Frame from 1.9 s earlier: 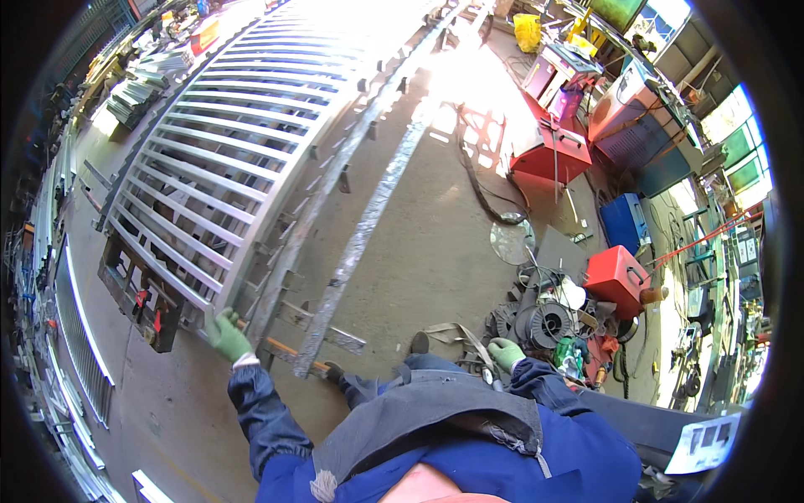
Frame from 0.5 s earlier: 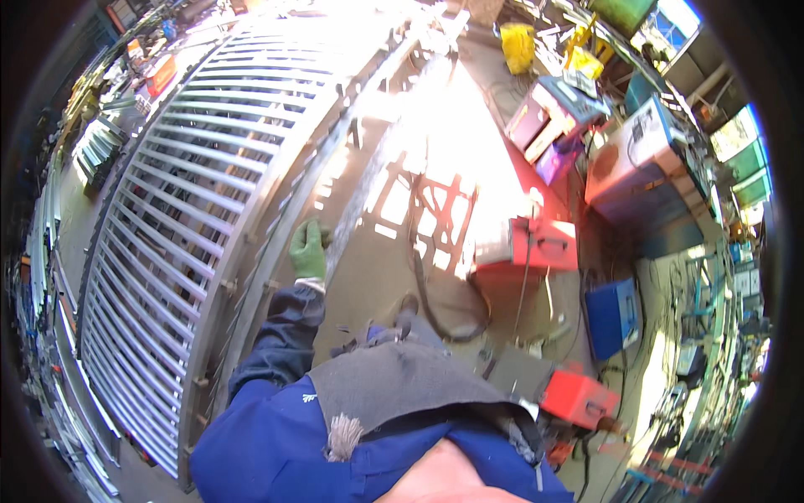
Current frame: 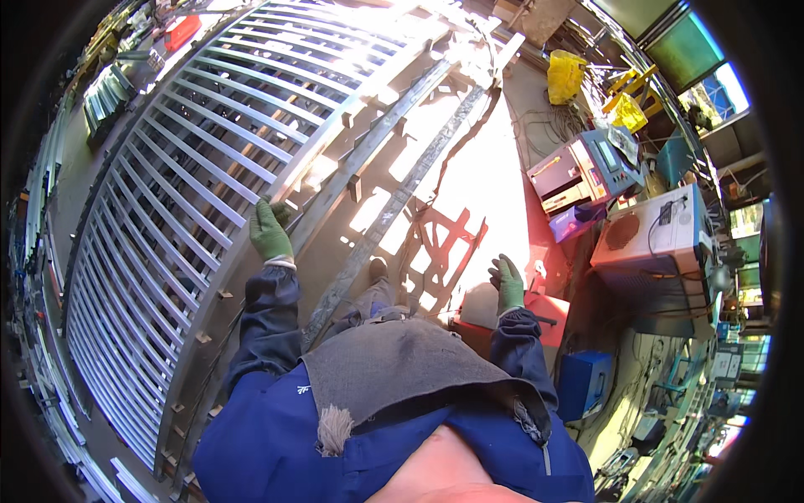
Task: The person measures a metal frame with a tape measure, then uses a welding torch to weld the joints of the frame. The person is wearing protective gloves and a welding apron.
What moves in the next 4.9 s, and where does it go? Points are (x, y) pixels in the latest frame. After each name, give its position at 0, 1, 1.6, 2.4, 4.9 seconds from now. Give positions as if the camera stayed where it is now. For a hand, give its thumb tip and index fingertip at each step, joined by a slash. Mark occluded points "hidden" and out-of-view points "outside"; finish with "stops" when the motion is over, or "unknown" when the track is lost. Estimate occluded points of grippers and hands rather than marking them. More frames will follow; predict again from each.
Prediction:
silver handheld welding torch with cable: hidden hidden (349, 25) outside hidden
left hand: (262, 203)/(270, 197) (350, 84)/(338, 84) (359, 93)/(345, 90) (358, 90)/(345, 88) unknown
right hand: (499, 265)/(497, 259) (402, 22)/(394, 22) (335, 18)/(341, 8) outside (507, 27)/(505, 23)

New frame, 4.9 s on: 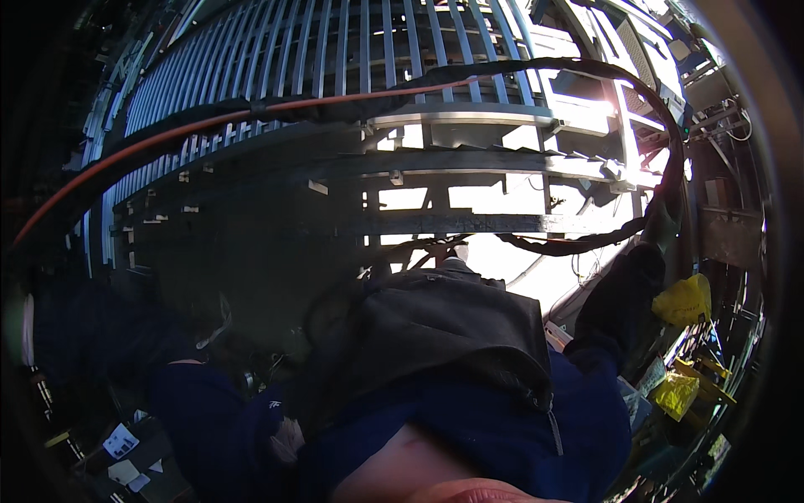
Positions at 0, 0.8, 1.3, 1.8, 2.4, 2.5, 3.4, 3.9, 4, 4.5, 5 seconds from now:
silver handheld welding torch with cable: hidden hidden hidden hidden (490, 37) (494, 43) (525, 80) (526, 103) (526, 104) (525, 114) (520, 81)
right hand: (655, 194)/(661, 188) (304, 268)/(291, 256) (384, 146)/(388, 128) (461, 117)/(472, 105) (465, 127)/(473, 114) (464, 129)/(472, 116) (459, 127)/(471, 114) (460, 126)/(471, 117) (458, 126)/(469, 120) (454, 126)/(468, 122) (460, 122)/(473, 111)

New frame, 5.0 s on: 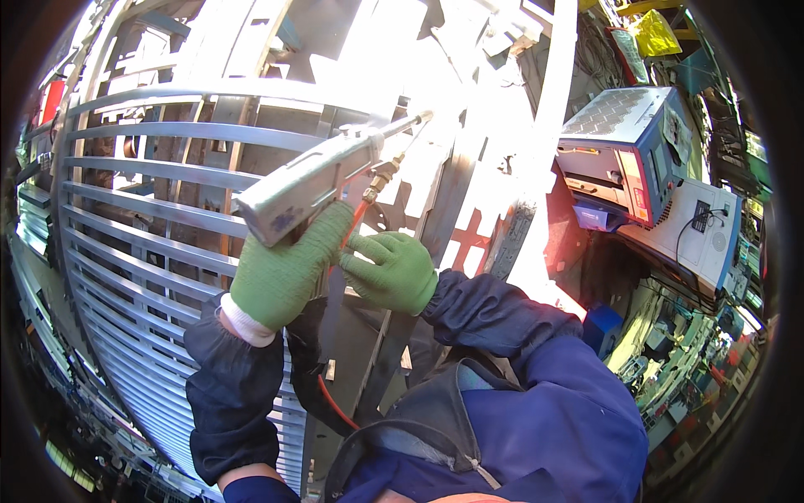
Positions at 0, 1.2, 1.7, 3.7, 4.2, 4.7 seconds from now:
silver handheld welding torch with cable: (317, 179) (248, 187) (248, 189) (241, 244) stops
left hand: (342, 213)/(341, 207) (262, 210)/(274, 218) (261, 212)/(275, 222) (254, 271)/(267, 267) (256, 273)/(266, 267) (257, 280)/(272, 270)

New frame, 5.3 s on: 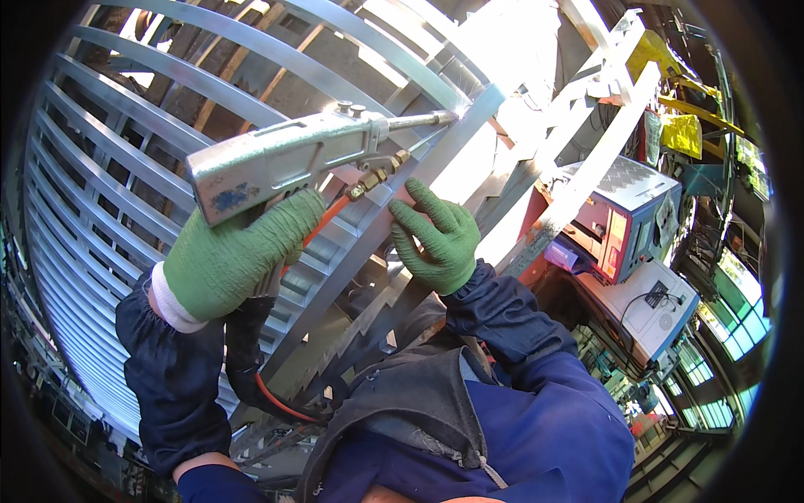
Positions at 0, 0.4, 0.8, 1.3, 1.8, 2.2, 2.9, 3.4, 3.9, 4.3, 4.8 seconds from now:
silver handheld welding torch with cable: (289, 157) (254, 206) (258, 204) (257, 206) (256, 209) (254, 214) (228, 258) (231, 265) (231, 263) (230, 265) (227, 272)
left hand: (311, 206)/(315, 201) (272, 263)/(273, 225) (271, 267)/(276, 234) (274, 263)/(276, 230) (272, 267)/(276, 235) (271, 271)/(273, 248) (248, 312)/(248, 261) (245, 319)/(248, 271) (244, 320)/(248, 276) (242, 321)/(247, 287) (245, 326)/(248, 285)

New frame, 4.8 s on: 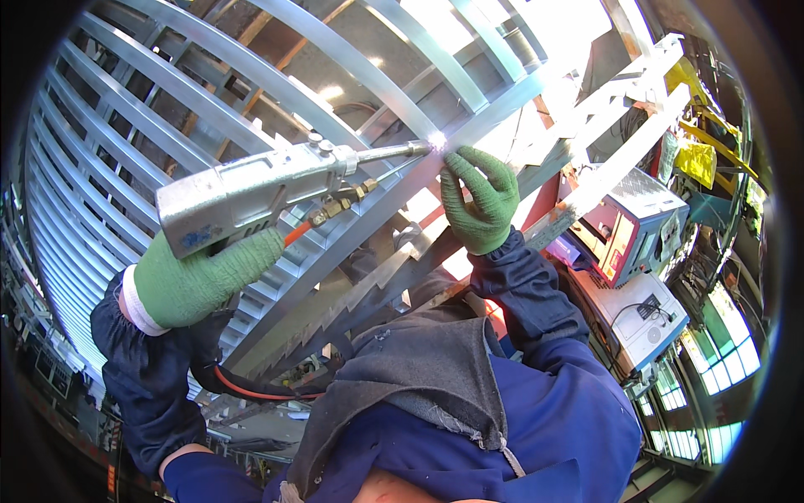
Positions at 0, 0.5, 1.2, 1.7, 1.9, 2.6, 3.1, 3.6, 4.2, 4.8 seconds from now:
silver handheld welding torch with cable: (258, 189) (235, 223) (231, 241) (231, 242) (232, 244) (228, 249) (227, 252) (202, 287) (210, 284) (212, 281)
left hand: (270, 253)/(278, 209) (248, 275)/(251, 233) (238, 291)/(240, 258) (240, 290)/(243, 262) (241, 292)/(243, 267) (240, 299)/(243, 271) (233, 304)/(237, 278) (217, 331)/(216, 294) (223, 329)/(223, 294) (222, 326)/(222, 295)
right hand: (448, 171)/(453, 157) (449, 168)/(455, 156) (450, 167)/(456, 156) (450, 168)/(456, 156) (452, 168)/(456, 156) (455, 166)/(458, 153) (453, 166)/(458, 152) (456, 164)/(460, 151) (459, 162)/(462, 150) (464, 162)/(465, 149)

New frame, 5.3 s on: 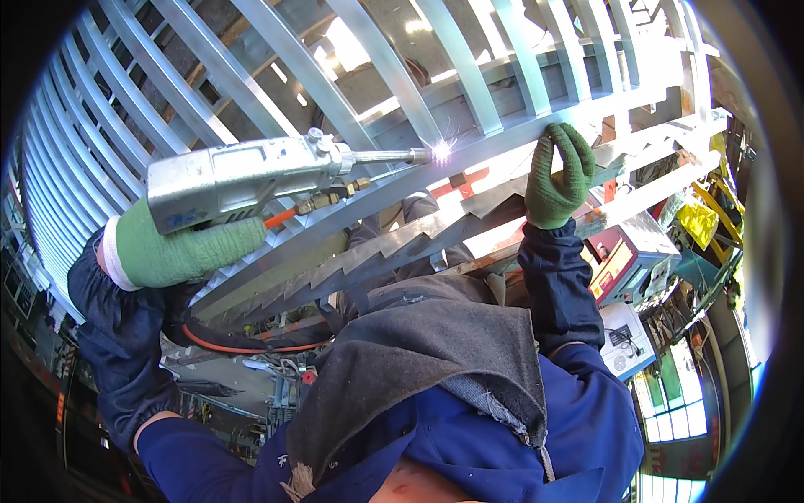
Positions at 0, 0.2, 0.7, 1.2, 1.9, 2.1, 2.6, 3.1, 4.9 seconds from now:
silver handheld welding torch with cable: (251, 177) (251, 179) (165, 234) (80, 475) (200, 222) (215, 205) (217, 199) (214, 202) (190, 230)
left hand: (248, 242)/(255, 202) (251, 243)/(258, 201) (180, 293)/(184, 252) (102, 478)/(85, 451) (210, 264)/(220, 239) (223, 241)/(233, 234) (220, 247)/(232, 219) (222, 248)/(233, 224) (197, 272)/(201, 248)
right hand: (543, 139)/(553, 128) (544, 139)/(553, 128) (548, 128)/(558, 118) (581, 138)/(597, 141) (582, 160)/(597, 154) stops

